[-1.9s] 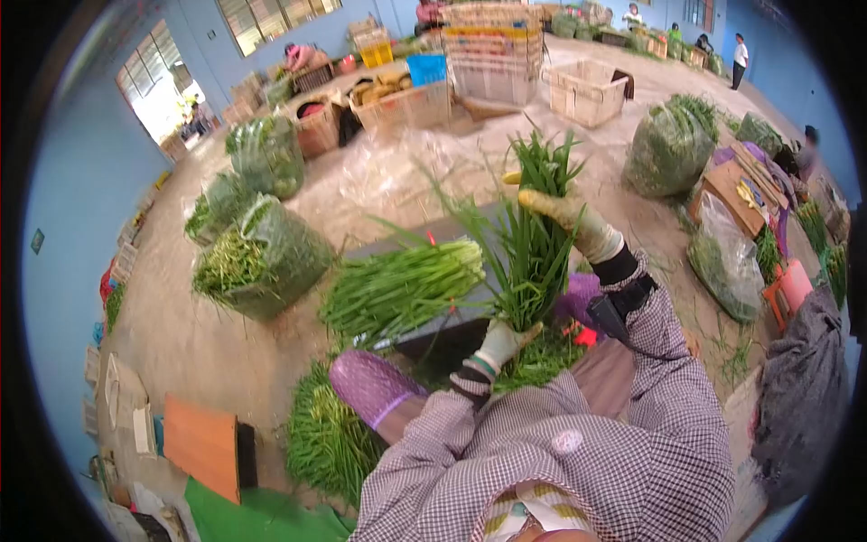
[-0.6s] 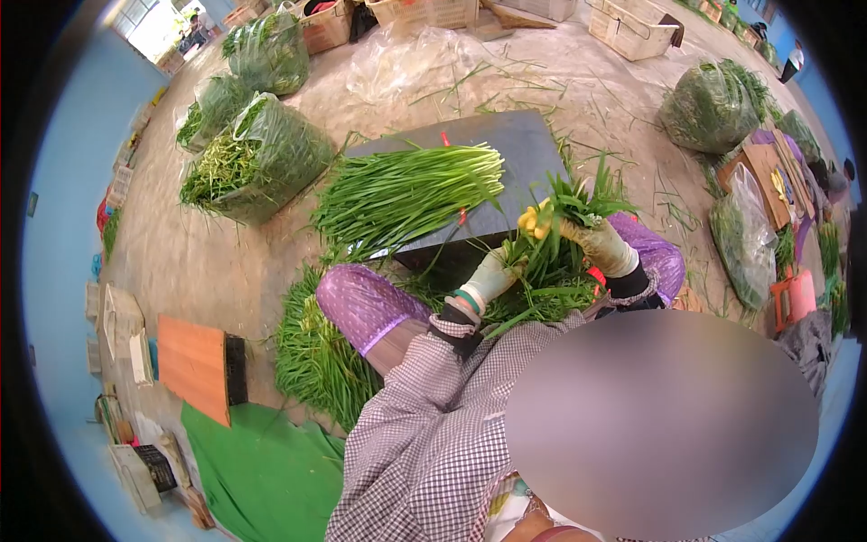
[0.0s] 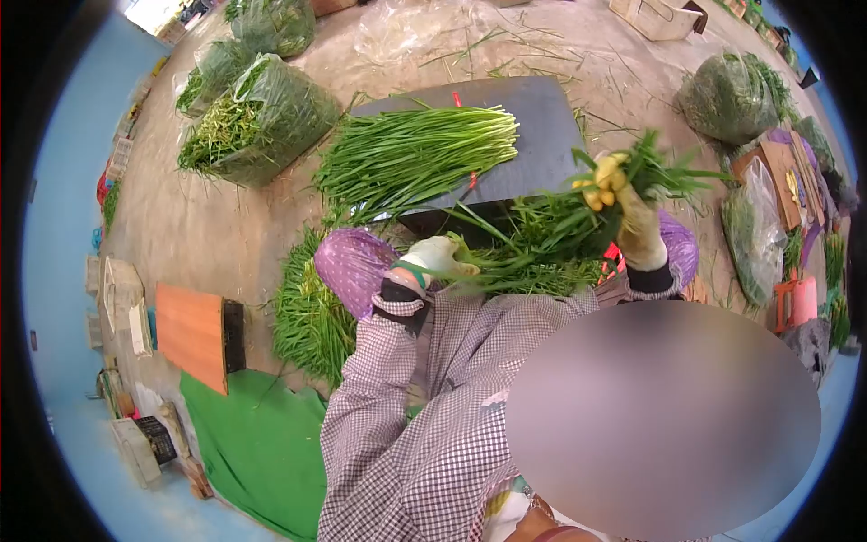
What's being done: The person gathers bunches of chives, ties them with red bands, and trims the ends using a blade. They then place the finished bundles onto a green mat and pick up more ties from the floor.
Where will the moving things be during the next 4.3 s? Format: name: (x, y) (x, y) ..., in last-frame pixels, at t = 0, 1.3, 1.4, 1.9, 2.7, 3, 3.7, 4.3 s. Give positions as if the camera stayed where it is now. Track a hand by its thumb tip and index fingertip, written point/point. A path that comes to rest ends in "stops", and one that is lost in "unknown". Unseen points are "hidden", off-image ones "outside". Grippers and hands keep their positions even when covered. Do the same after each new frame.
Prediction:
bunch of green chives: (576, 221) (423, 147) (410, 167) (368, 229) (363, 259) (368, 253) (361, 257) (343, 265)
left hand: (475, 273)/(461, 250) (448, 125)/(448, 126) (411, 132)/(416, 131) (256, 231)/(273, 241) (251, 291)/(264, 286) (265, 278)/(273, 275) (257, 284)/(263, 284) (267, 292)/(276, 295)
right hand: (618, 173)/(602, 172) (494, 235)/(506, 175) (497, 236)/(498, 186) (518, 234)/(504, 218) (499, 238)/(509, 228) (449, 172)/(427, 183) (489, 229)/(486, 237) (558, 245)/(560, 230)

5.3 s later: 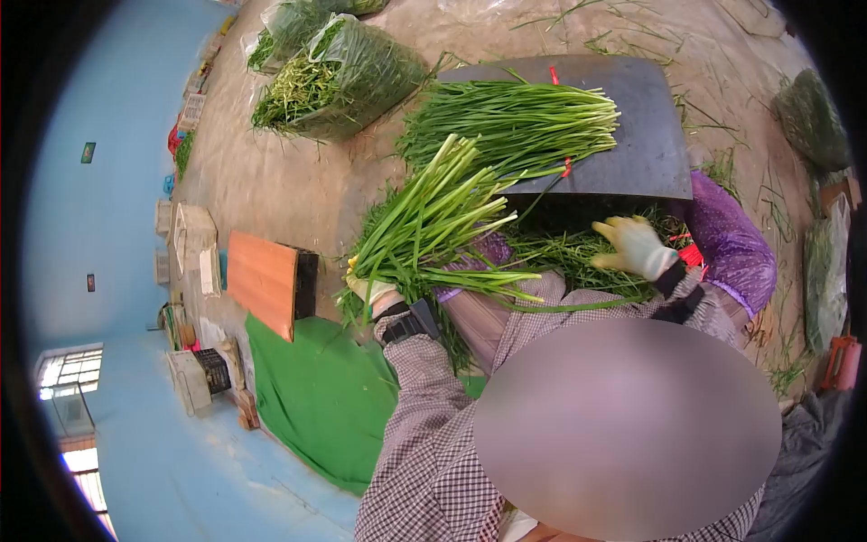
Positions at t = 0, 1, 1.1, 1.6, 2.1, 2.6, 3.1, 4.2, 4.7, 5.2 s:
bunch of green chives: (423, 228) (428, 217) (429, 214) (430, 221) (423, 234) (422, 237) (422, 247) (425, 261) (421, 268) (429, 274)
left hand: (349, 264)/(355, 254) (354, 259)/(362, 250) (353, 259)/(358, 251) (347, 257)/(355, 248) (336, 258)/(343, 257) (327, 248)/(340, 262) (322, 264)/(334, 277) (317, 262)/(327, 276) (318, 270)/(328, 280) (323, 283)/(333, 292)
right hand: (596, 262)/(599, 225) (641, 211)/(630, 211) (647, 199)/(639, 202) (620, 247)/(632, 214) (624, 142)/(609, 152) (500, 198)/(492, 173) (618, 164)/(607, 177) (527, 245)/(520, 235) (504, 242)/(505, 236) (528, 232)/(502, 192)

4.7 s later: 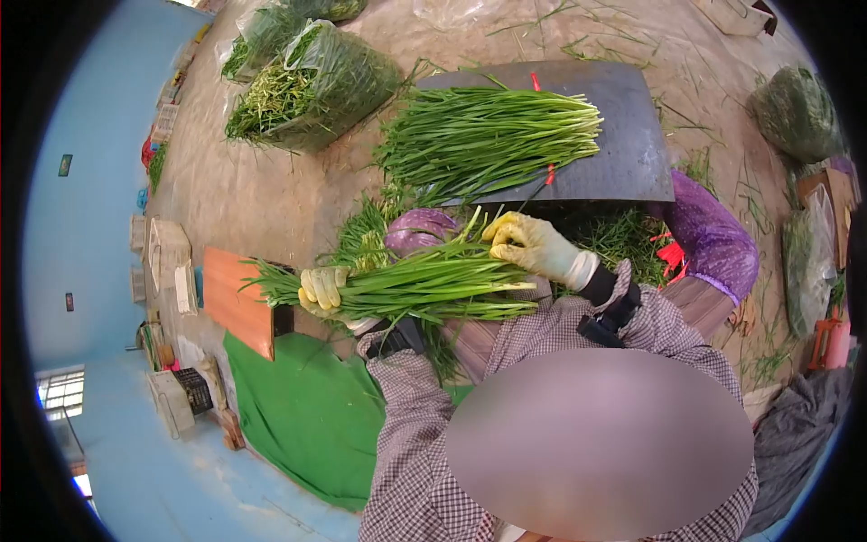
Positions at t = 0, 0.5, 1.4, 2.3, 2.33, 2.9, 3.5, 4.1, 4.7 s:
bunch of green chives: (409, 283) (417, 289) (389, 298) (400, 304) (401, 303) (394, 298) (409, 297) (420, 295) (417, 293)
left hand: (303, 289)/(313, 300) (308, 303)/(319, 312) (293, 324)/(309, 324) (301, 331)/(312, 333) (301, 331)/(313, 333) (297, 317)/(309, 316) (307, 314)/(318, 320) (321, 303)/(328, 313) (319, 308)/(324, 312)
right hand: (495, 253)/(495, 247) (515, 241)/(489, 202) (489, 226)/(483, 239) (545, 241)/(545, 225) (537, 242)/(534, 228) (490, 210)/(481, 211) (458, 230)/(452, 233) (512, 235)/(507, 228) (538, 219)/(536, 223)

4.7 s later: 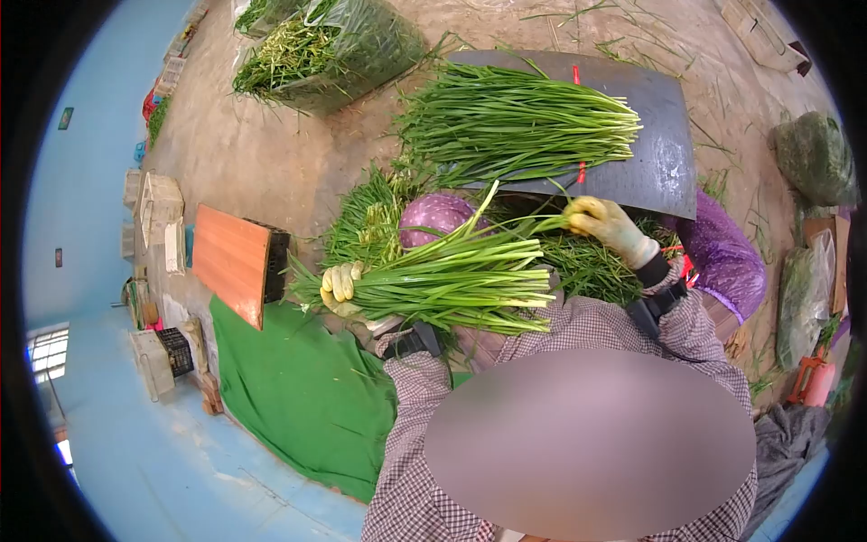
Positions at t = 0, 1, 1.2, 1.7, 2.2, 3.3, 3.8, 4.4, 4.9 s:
bunch of green chives: (433, 280) (443, 267) (439, 263) (438, 243) stops
left hand: (325, 287)/(330, 292) (343, 265)/(349, 277) (341, 273)/(346, 277) (334, 272)/(342, 274) (333, 271)/(341, 264) (338, 271)/(346, 263) (340, 268)/(347, 262) (348, 272)/(354, 264) (351, 271)/(363, 255)
right hand: (573, 220)/(569, 223) (551, 232)/(538, 227) (617, 235)/(610, 239) (509, 248)/(493, 254) (596, 273)/(613, 242) (579, 186)/(574, 174) (537, 185)/(529, 189) (604, 153)/(587, 157) (570, 211)/(566, 196)

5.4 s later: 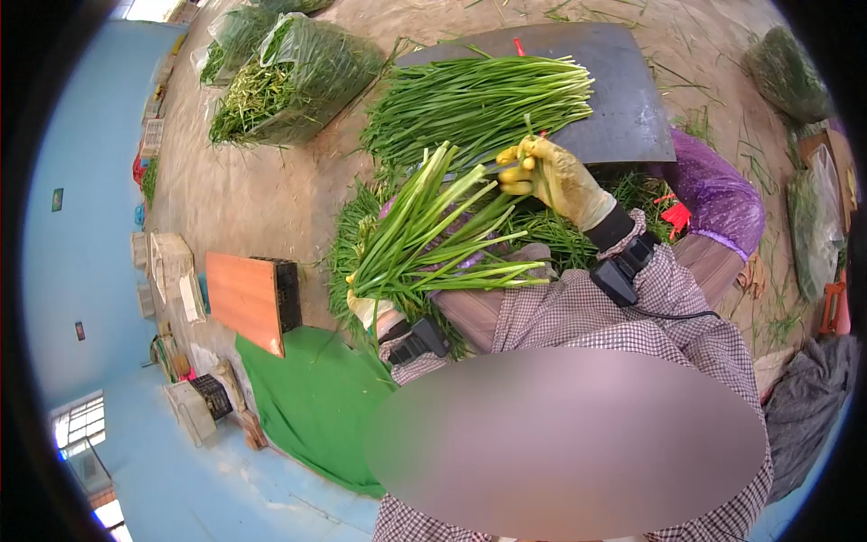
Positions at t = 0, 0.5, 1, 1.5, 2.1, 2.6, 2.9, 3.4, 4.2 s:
left hand: (349, 286)/(354, 275) (359, 276)/(367, 267) (342, 290)/(347, 276) (345, 283)/(348, 270) (332, 281)/(335, 275) (334, 283)/(334, 279) (349, 274)/(353, 267) (342, 272)/(344, 263) (333, 275)/(337, 269)
right hand: (529, 142)/(528, 160) (564, 213)/(575, 192) (455, 226)/(465, 214) (540, 190)/(532, 193) (518, 199)/(497, 193) (491, 179)/(485, 196) (619, 159)/(620, 149) (474, 171)/(462, 183) (494, 208)/(486, 187)

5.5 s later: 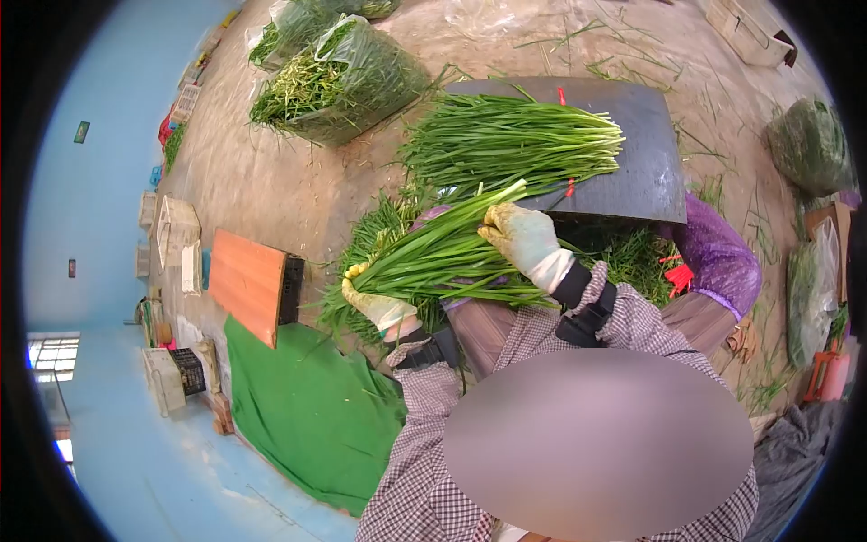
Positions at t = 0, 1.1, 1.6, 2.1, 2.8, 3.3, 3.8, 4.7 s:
left hand: (347, 278)/(353, 270) (351, 278)/(358, 271) (357, 281)/(362, 277) (363, 280)/(368, 273) (369, 278)/(380, 264) (367, 282)/(375, 271) stops
right hand: (484, 230)/(492, 222) (515, 259)/(525, 249) (572, 242)/(576, 237) (519, 277)/(514, 266) (591, 264)/(595, 239) (592, 255)/(586, 260) (536, 260)/(521, 261) (534, 303)/(537, 287)

